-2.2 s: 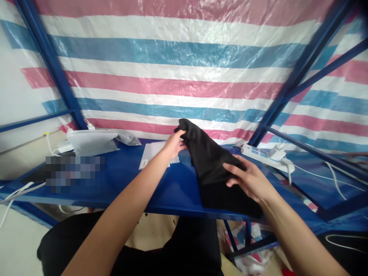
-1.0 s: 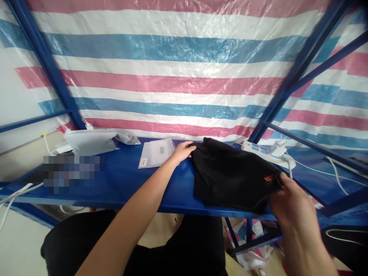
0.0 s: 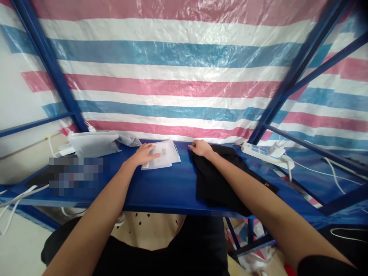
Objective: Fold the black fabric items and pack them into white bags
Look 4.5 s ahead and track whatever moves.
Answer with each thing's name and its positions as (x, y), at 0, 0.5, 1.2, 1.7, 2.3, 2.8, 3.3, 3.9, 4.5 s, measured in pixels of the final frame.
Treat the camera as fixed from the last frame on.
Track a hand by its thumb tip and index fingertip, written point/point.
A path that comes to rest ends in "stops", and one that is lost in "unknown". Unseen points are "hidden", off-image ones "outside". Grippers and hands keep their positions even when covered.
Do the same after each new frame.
frosted white plastic bag: (129, 140) (129, 140) (129, 140) (129, 140) (130, 140) (145, 123) (167, 141) (172, 143) (171, 142)
left hand: (161, 153)/(156, 147) (168, 154)/(165, 146) (169, 155)/(167, 148) (169, 154)/(166, 148) (135, 137)/(131, 139) (139, 132)/(146, 130) (149, 139)/(155, 139) (173, 147)/(174, 140) (156, 140)/(157, 141)
right hand: (190, 145)/(194, 148) (179, 154)/(171, 154) (178, 154)/(168, 148) (177, 155)/(170, 154) (174, 155)/(170, 155) (175, 155)/(170, 154) (180, 144)/(178, 142) (181, 143)/(181, 137) (188, 139)/(188, 132)

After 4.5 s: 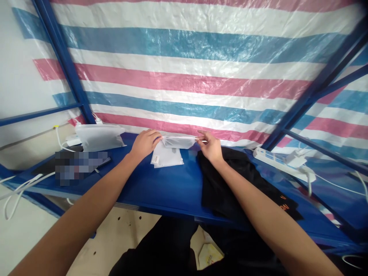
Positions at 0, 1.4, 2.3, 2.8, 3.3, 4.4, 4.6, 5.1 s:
black fabric item with orange logo: hidden (184, 139) (194, 141) (186, 141) (180, 146) (250, 191) (249, 189) (246, 185)
frosted white plastic bag: (179, 141) (182, 139) (168, 152) (165, 155) (153, 157) stops
left hand: (163, 138)/(163, 139) (170, 134)/(162, 145) (163, 145)/(162, 136) (175, 149)/(177, 135) (161, 130)/(164, 129) (250, 195)/(240, 176) (249, 178)/(242, 168) (216, 168)/(209, 159)
right hand: (197, 139)/(197, 131) (186, 148)/(186, 141) (201, 139)/(198, 138) (194, 137)/(190, 137) (196, 144)/(198, 130) (261, 174)/(265, 160) (259, 174)/(262, 154) (280, 183)/(276, 174)

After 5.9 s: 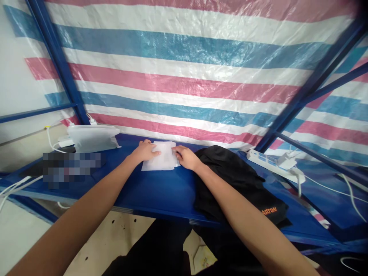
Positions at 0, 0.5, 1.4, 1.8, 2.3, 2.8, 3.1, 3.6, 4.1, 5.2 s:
frosted white plastic bag: (94, 138) (94, 138) (94, 138) (94, 138) (91, 139) (92, 138) (115, 115) (178, 144) (174, 144) (173, 143)
stack of flat white plastic bags: (174, 157) (163, 167) (162, 166) hidden hidden hidden hidden hidden hidden hidden
left hand: (162, 152)/(156, 148) (160, 147)/(155, 141) (162, 165)/(157, 150) (133, 135)/(122, 125) (128, 133)/(118, 125) (119, 132)/(117, 126) (133, 129)/(140, 125) (170, 157)/(177, 158) (165, 144)/(166, 144) (166, 146)/(170, 145)
right hand: (177, 154)/(171, 152) (178, 151)/(173, 148) (171, 157)/(170, 155) (173, 155)/(173, 152) (174, 155)/(173, 152) (174, 155)/(173, 152) (173, 154)/(173, 146) (178, 155)/(179, 144) (178, 148)/(189, 133) (187, 143)/(184, 143)

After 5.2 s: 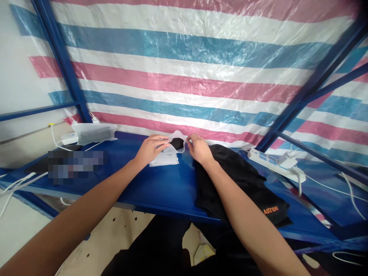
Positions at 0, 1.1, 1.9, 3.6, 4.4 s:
black fabric item with orange logo: (177, 143) (174, 139) (183, 142) (177, 139) (249, 137)
frosted white plastic bag: (175, 141) (173, 140) (163, 151) stops
left hand: (168, 145)/(172, 143) (163, 134)/(154, 147) (158, 146)/(153, 138) (165, 136)/(166, 140) (219, 111)/(194, 133)
right hand: (188, 141)/(186, 142) (176, 145)/(176, 143) (190, 138)/(186, 139) (185, 136)/(185, 138) (271, 102)/(269, 102)

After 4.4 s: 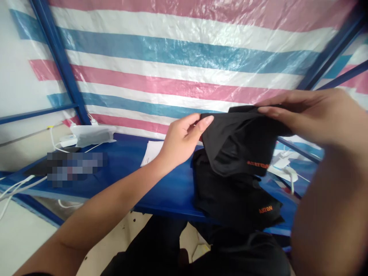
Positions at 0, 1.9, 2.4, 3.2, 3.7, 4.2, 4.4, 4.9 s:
black fabric item with orange logo: (241, 140) (235, 185) (239, 203) (238, 203) (230, 200) stops
frosted white plastic bag: (93, 135) (93, 135) (93, 135) (93, 135) (93, 135) (93, 135) (94, 136) (151, 129)
left hand: (212, 118)/(191, 136) (203, 183)/(203, 165) (211, 184)/(204, 177) (199, 181)/(209, 176) (156, 135)/(156, 134) (130, 137)/(118, 132) (129, 137)/(113, 129) (153, 128)/(148, 125)
right hand: (260, 108)/(260, 108) (242, 172)/(243, 165) (260, 189)/(255, 178) (250, 180)/(241, 178) (197, 138)/(198, 135) (192, 146)/(192, 146) (192, 146)/(192, 147) (190, 144)/(193, 133)

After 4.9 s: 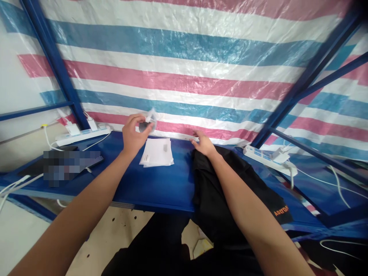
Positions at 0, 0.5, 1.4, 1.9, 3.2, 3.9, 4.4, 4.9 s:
rolled black fabric item: hidden hidden hidden (176, 141) (183, 142) (189, 129) (200, 126) (177, 147)
frosted white plastic bag: (147, 123) (175, 142) (176, 144) (177, 142) (172, 140) (169, 132) (159, 127) (156, 137)
left hand: (150, 124)/(146, 121) (170, 138)/(164, 141) (172, 144)/(172, 145) (171, 144)/(173, 144) (177, 141)/(176, 130) (162, 128)/(159, 132) (155, 126)/(154, 130) (149, 123)/(147, 127)
right hand: (189, 140)/(192, 129) (184, 140)/(184, 140) (185, 138)/(182, 140) (193, 141)/(189, 141) (180, 148)/(179, 139) (183, 136)/(184, 132) (206, 124)/(193, 123) (177, 145)/(176, 143)

